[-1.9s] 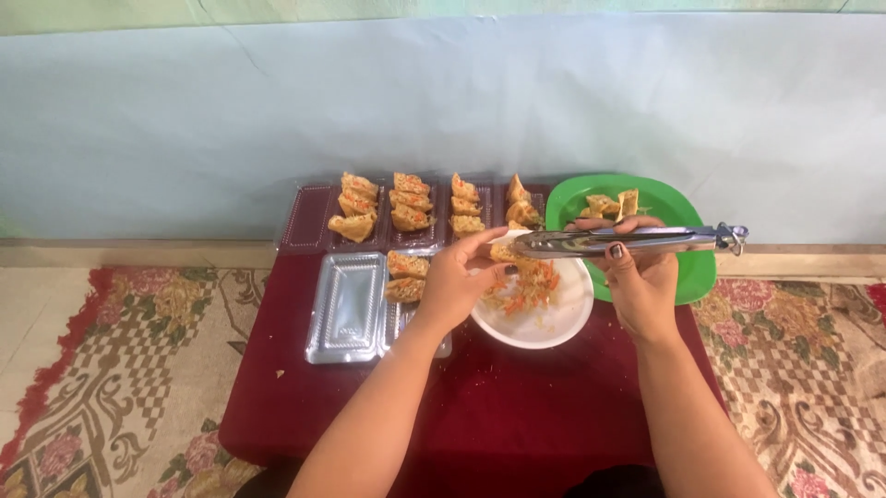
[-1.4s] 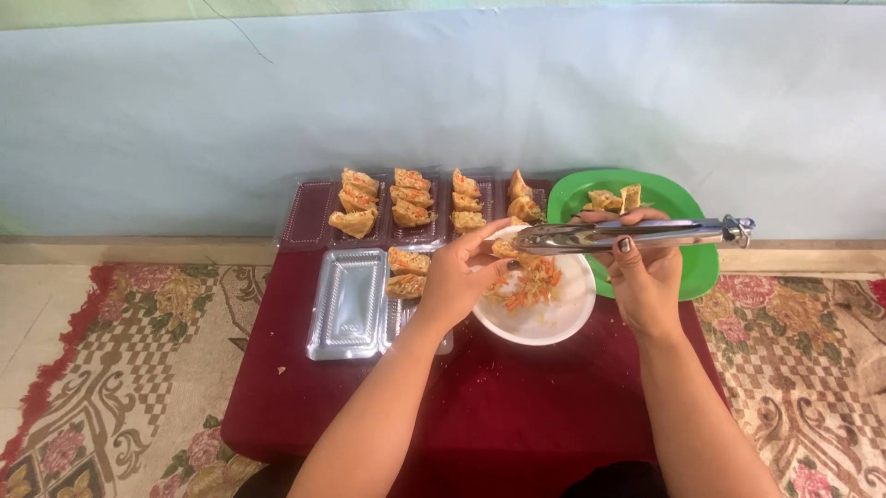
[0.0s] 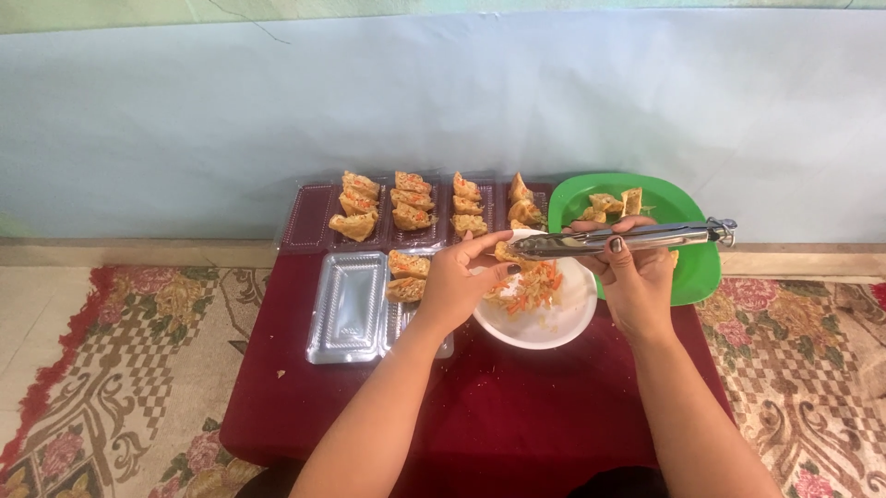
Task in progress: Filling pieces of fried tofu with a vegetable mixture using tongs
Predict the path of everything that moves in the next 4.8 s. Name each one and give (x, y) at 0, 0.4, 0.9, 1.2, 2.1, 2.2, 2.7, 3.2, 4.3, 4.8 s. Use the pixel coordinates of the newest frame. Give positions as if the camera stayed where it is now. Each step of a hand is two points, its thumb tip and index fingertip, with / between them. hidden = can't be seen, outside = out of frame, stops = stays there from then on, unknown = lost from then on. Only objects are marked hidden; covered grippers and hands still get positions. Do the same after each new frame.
metal tongs: (623, 239) (632, 236) (630, 237) (617, 240) (626, 235) (626, 235) (620, 237) (630, 237) (640, 244) (644, 240)
right hand: (621, 234)/(624, 226) (642, 232)/(641, 224) (632, 234)/(635, 226) (615, 236)/(622, 230) (631, 231)/(634, 225) (630, 232)/(633, 224) (621, 233)/(626, 225) (636, 232)/(637, 225) (624, 241)/(635, 235) (644, 236)/(651, 231)

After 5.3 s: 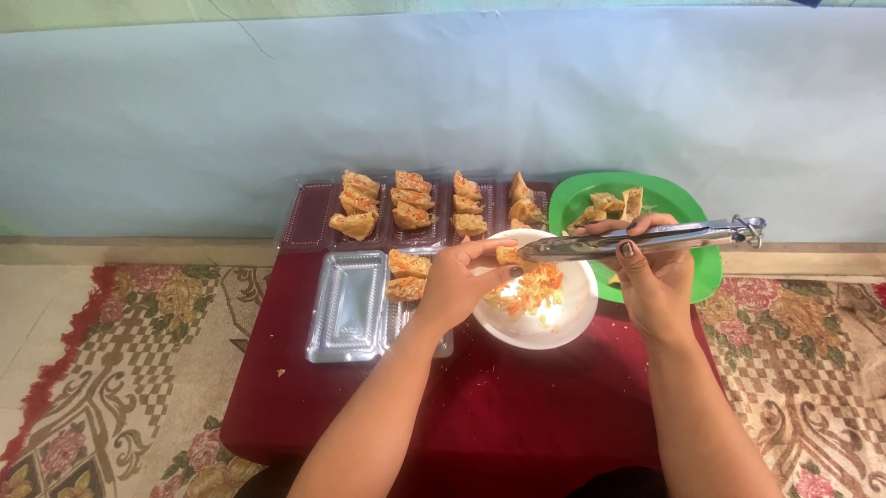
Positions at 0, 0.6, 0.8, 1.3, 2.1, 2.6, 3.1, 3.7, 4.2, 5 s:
metal tongs: (640, 241) (631, 238) (628, 239) (625, 241) (615, 240) (621, 242) (622, 238) (626, 240) (644, 235) (656, 241)
fried tofu piece: (514, 256) (516, 260) (514, 258) (511, 258) (512, 257) (509, 256) (514, 256) (503, 253) (508, 254) (492, 237)
left hand: (516, 276)/(510, 250) (520, 278)/(512, 250) (517, 278)/(511, 251) (517, 276)/(512, 248) (518, 278)/(511, 250) (520, 271)/(513, 246) (518, 276)/(510, 249) (510, 266)/(509, 244) (511, 271)/(508, 247) (496, 248)/(489, 226)
right hand: (627, 236)/(638, 230) (638, 229)/(641, 225) (630, 231)/(634, 228) (615, 235)/(623, 230) (619, 232)/(622, 228) (612, 237)/(617, 231) (627, 230)/(630, 227) (623, 233)/(630, 229) (648, 229)/(653, 226) (611, 234)/(640, 228)

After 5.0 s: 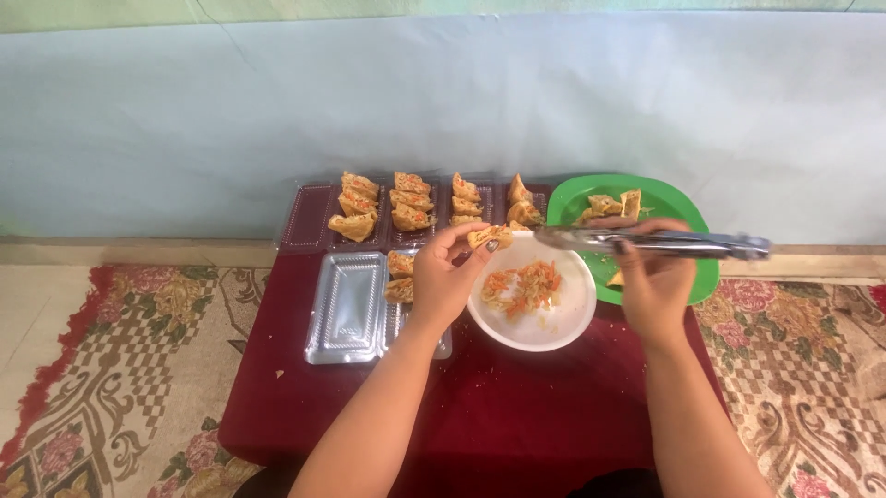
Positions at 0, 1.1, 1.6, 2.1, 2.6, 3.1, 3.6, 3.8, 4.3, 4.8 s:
metal tongs: (651, 242) (592, 330) (592, 330) (593, 335) (591, 336) (591, 333) (587, 334) (591, 334) (536, 330) (595, 302)
fried tofu piece: (489, 238) (504, 312) (498, 317) (502, 313) (501, 311) (500, 311) (488, 306) (489, 306) (469, 288) (476, 296)
left hand: (493, 248)/(486, 227) (510, 321)/(507, 302) (505, 322)/(504, 302) (503, 319)/(504, 300) (502, 319)/(501, 302) (502, 317)/(499, 301) (487, 317)/(486, 300) (488, 316)/(487, 300) (471, 294)/(467, 278) (482, 304)/(470, 279)
right hand: (607, 235)/(635, 229) (544, 323)/(576, 316) (550, 318)/(581, 316) (552, 319)/(581, 319) (551, 320)/(581, 320) (549, 319)/(580, 316) (545, 325)/(574, 321) (550, 326)/(577, 323) (501, 347)/(509, 326) (562, 309)/(563, 295)

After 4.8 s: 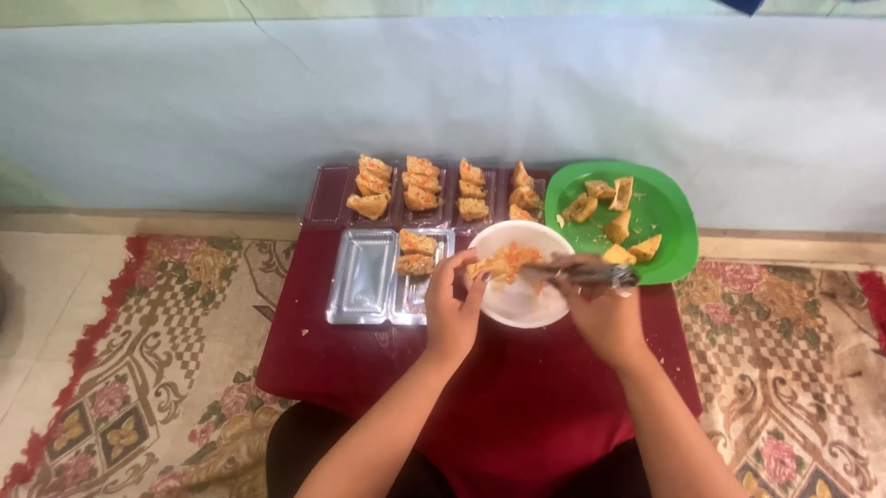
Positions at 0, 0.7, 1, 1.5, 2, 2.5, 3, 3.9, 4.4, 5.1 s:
metal tongs: (581, 275) (566, 256) (545, 276) (541, 282) (538, 281) (597, 247) (577, 236) (571, 243) (576, 246) (607, 251)
left hand: (486, 275)/(476, 254) (475, 270)/(467, 255) (479, 268)/(468, 251) (487, 276)/(468, 251) (479, 281)/(465, 253) (479, 283)/(468, 249) (484, 292)/(482, 260) (487, 292)/(483, 264) (493, 292)/(486, 264) (495, 292)/(486, 266)
right hand: (554, 282)/(555, 269) (539, 261)/(547, 252) (519, 288)/(522, 273) (524, 299)/(521, 277) (524, 298)/(516, 277) (574, 254)/(586, 241) (549, 253)/(557, 224) (552, 255)/(558, 237) (554, 252)/(563, 238) (587, 253)/(597, 243)

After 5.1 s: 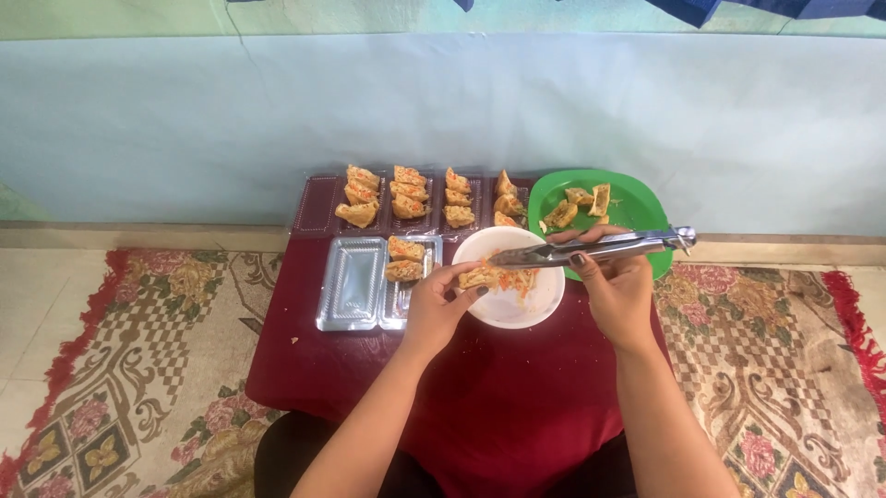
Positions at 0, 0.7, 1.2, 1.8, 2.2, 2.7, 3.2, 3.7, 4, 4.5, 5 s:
metal tongs: (591, 249) (559, 252) (540, 256) (573, 243) (574, 245) (572, 249) (592, 245) (590, 247) (548, 261) (533, 266) (577, 246)
fried tofu piece: (478, 278) (472, 264) (470, 261) (477, 267) (474, 267) (478, 270) (483, 274) (471, 263) (475, 260) (477, 265) (475, 270)
left hand: (485, 292)/(475, 267) (478, 276)/(461, 251) (475, 271)/(460, 248) (473, 279)/(467, 250) (476, 279)/(470, 253) (479, 281)/(473, 257) (485, 287)/(476, 260) (471, 272)/(461, 247) (465, 272)/(464, 247) (471, 276)/(468, 254) (478, 279)/(470, 256)
right hand: (572, 251)/(582, 241) (532, 260)/(541, 250) (520, 263)/(525, 257) (557, 243)/(568, 231) (553, 249)/(564, 235) (549, 255)/(559, 240) (578, 245)/(589, 235) (565, 249)/(578, 241) (521, 272)/(526, 256) (517, 279)/(514, 261) (556, 254)/(564, 240)

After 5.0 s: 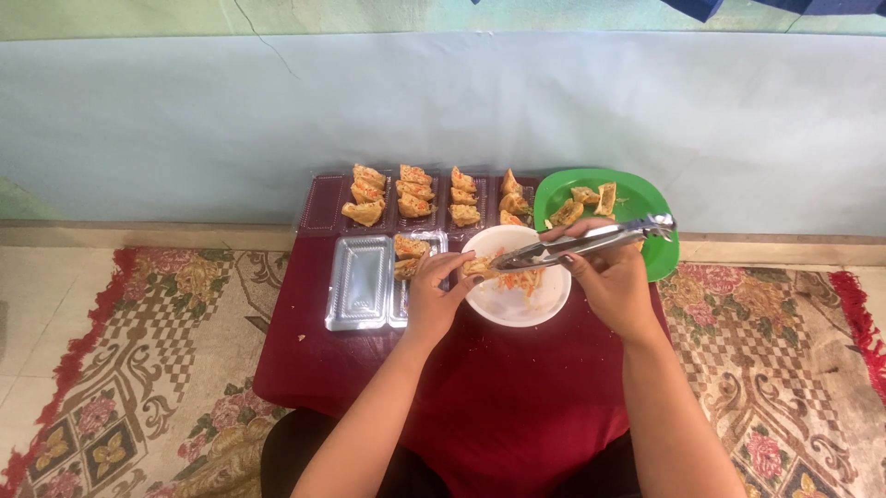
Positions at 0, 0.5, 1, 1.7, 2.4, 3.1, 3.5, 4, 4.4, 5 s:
metal tongs: (581, 243) (550, 233) (560, 228) (569, 236) (572, 237) (571, 244) (573, 247) (580, 247) (567, 252) (562, 253)
right hand: (561, 251)/(568, 237) (528, 250)/(531, 223) (544, 235)/(550, 216) (571, 233)/(575, 223) (582, 231)/(585, 224) (584, 236)/(586, 231) (582, 238)/(586, 231) (591, 241)/(595, 234) (577, 244)/(580, 237) (576, 244)/(576, 238)

